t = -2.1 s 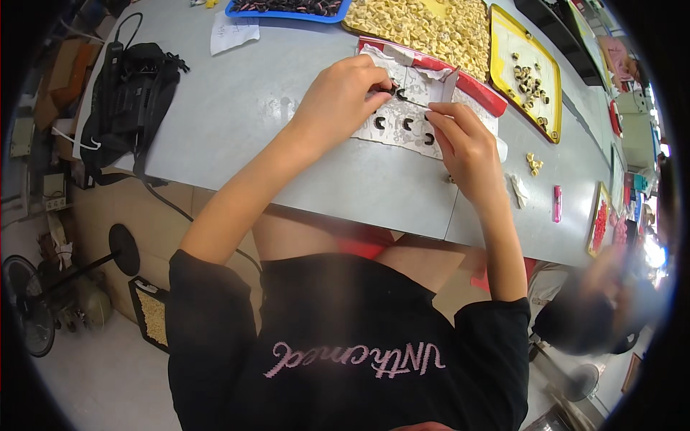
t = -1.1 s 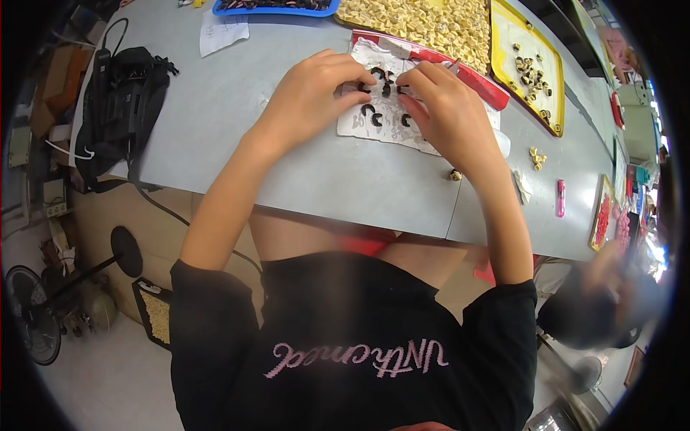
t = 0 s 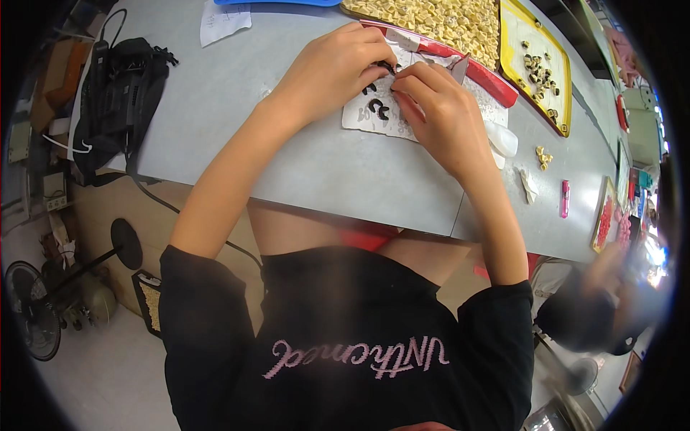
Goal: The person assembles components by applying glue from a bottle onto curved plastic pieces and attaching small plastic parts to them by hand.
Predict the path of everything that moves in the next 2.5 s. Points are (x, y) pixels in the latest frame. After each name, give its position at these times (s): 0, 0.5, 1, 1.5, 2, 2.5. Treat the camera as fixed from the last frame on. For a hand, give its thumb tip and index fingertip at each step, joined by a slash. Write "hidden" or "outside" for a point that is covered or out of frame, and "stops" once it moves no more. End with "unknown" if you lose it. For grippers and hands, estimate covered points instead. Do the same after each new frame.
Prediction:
black curved plastic piece: (385, 66) (396, 70) (399, 71) (400, 79) stops
left hand: (384, 73)/(386, 63) (385, 70)/(391, 61) (384, 60)/(394, 50) (380, 71)/(390, 50) (374, 71)/(376, 64) (376, 73)/(383, 63)
right hand: (405, 99)/(405, 91) (405, 96)/(405, 88) (410, 80)/(407, 69) (407, 73)/(400, 65) (422, 79)/(414, 70) (421, 78)/(426, 69)

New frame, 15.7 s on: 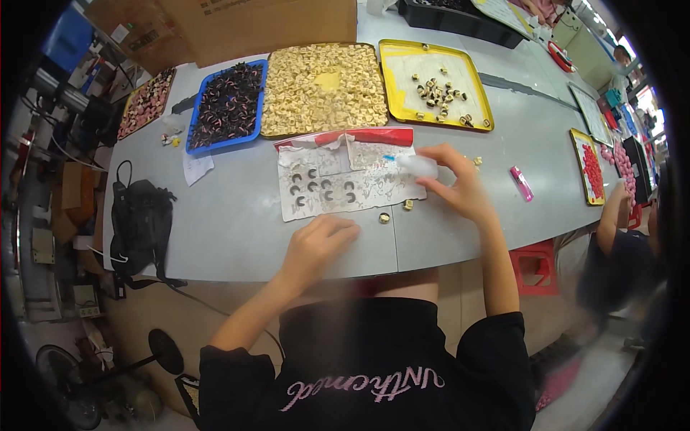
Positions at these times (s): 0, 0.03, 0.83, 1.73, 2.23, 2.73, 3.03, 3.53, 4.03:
white glue bottle with blue nozzle: (416, 165) (420, 161) (426, 119) (412, 136) stops
black curved plastic piece: (350, 197) (350, 197) (364, 174) (372, 185) stops
left hand: (350, 240)/(353, 230) (350, 239)/(353, 230) (364, 180)/(352, 148) (370, 191)/(355, 160) (372, 191)/(356, 160) (371, 191)/(354, 161) (372, 193)/(351, 164) stops
right hand: (422, 181)/(419, 155) (425, 176)/(424, 150) (445, 101)/(420, 105) (421, 119)/(407, 131) (418, 121)/(406, 134) (420, 120)/(408, 133) (424, 118)/(410, 130) (419, 118)/(407, 130) (428, 116)/(413, 125)

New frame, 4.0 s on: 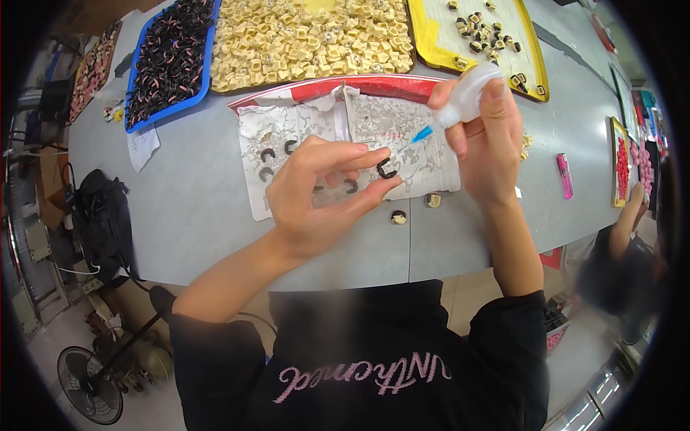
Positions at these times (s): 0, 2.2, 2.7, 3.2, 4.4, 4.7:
white glue bottle with blue nozzle: (466, 97) (453, 128) stops
black curved plastic piece: (386, 168) (379, 144) (377, 136) (375, 148) (393, 134) (388, 155)
cream plastic toy head: hidden hidden hidden hidden (427, 127) (414, 147)
left hand: (385, 182)/(354, 147) (388, 162)/(362, 137) (383, 155)/(352, 128) (389, 165)/(363, 138) (392, 157)/(363, 126) (382, 170)/(359, 143)

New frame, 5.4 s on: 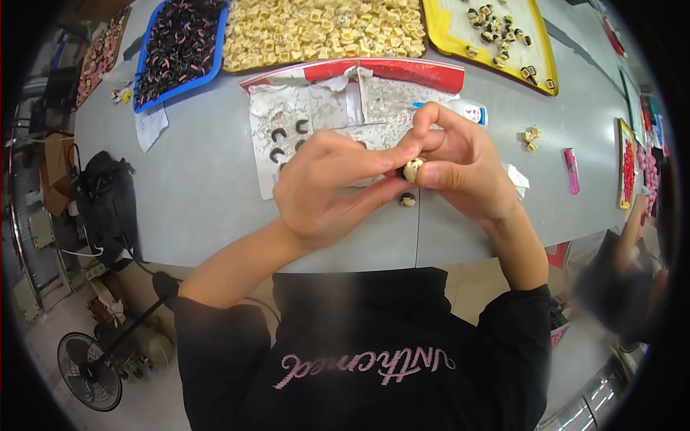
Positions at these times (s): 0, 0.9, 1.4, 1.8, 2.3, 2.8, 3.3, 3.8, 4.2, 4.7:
black curved plastic piece: (401, 171) (410, 197) (402, 184) (406, 187) (406, 179) hidden hidden hidden (398, 191) (389, 205)
cream plastic toy head: (414, 170) (420, 198) (412, 184) (416, 190) (414, 180) (412, 173) (409, 181) (407, 187) (405, 192) (396, 204)
cream toy head with black hair: (442, 184) (442, 184) (442, 184) (442, 184) (442, 184) (442, 184) (442, 184) (438, 167) (436, 186) (423, 201)
left hand: (393, 179)/(383, 153) (410, 208)/(410, 192) (407, 197)/(403, 179) (406, 211)/(416, 179) (401, 192)/(418, 170) (404, 187)/(412, 159) (397, 211)/(408, 198) (390, 204)/(405, 188) (389, 202)/(400, 185) (386, 214)/(395, 197)
right hand: (418, 173)/(422, 140) (423, 204)/(424, 145) (417, 194)/(422, 140) (416, 200)/(414, 177) (414, 190)/(413, 164) (422, 187)/(413, 155) (454, 199)/(451, 172) (444, 175)/(445, 160) (446, 192)/(441, 179) (420, 213)/(418, 195)

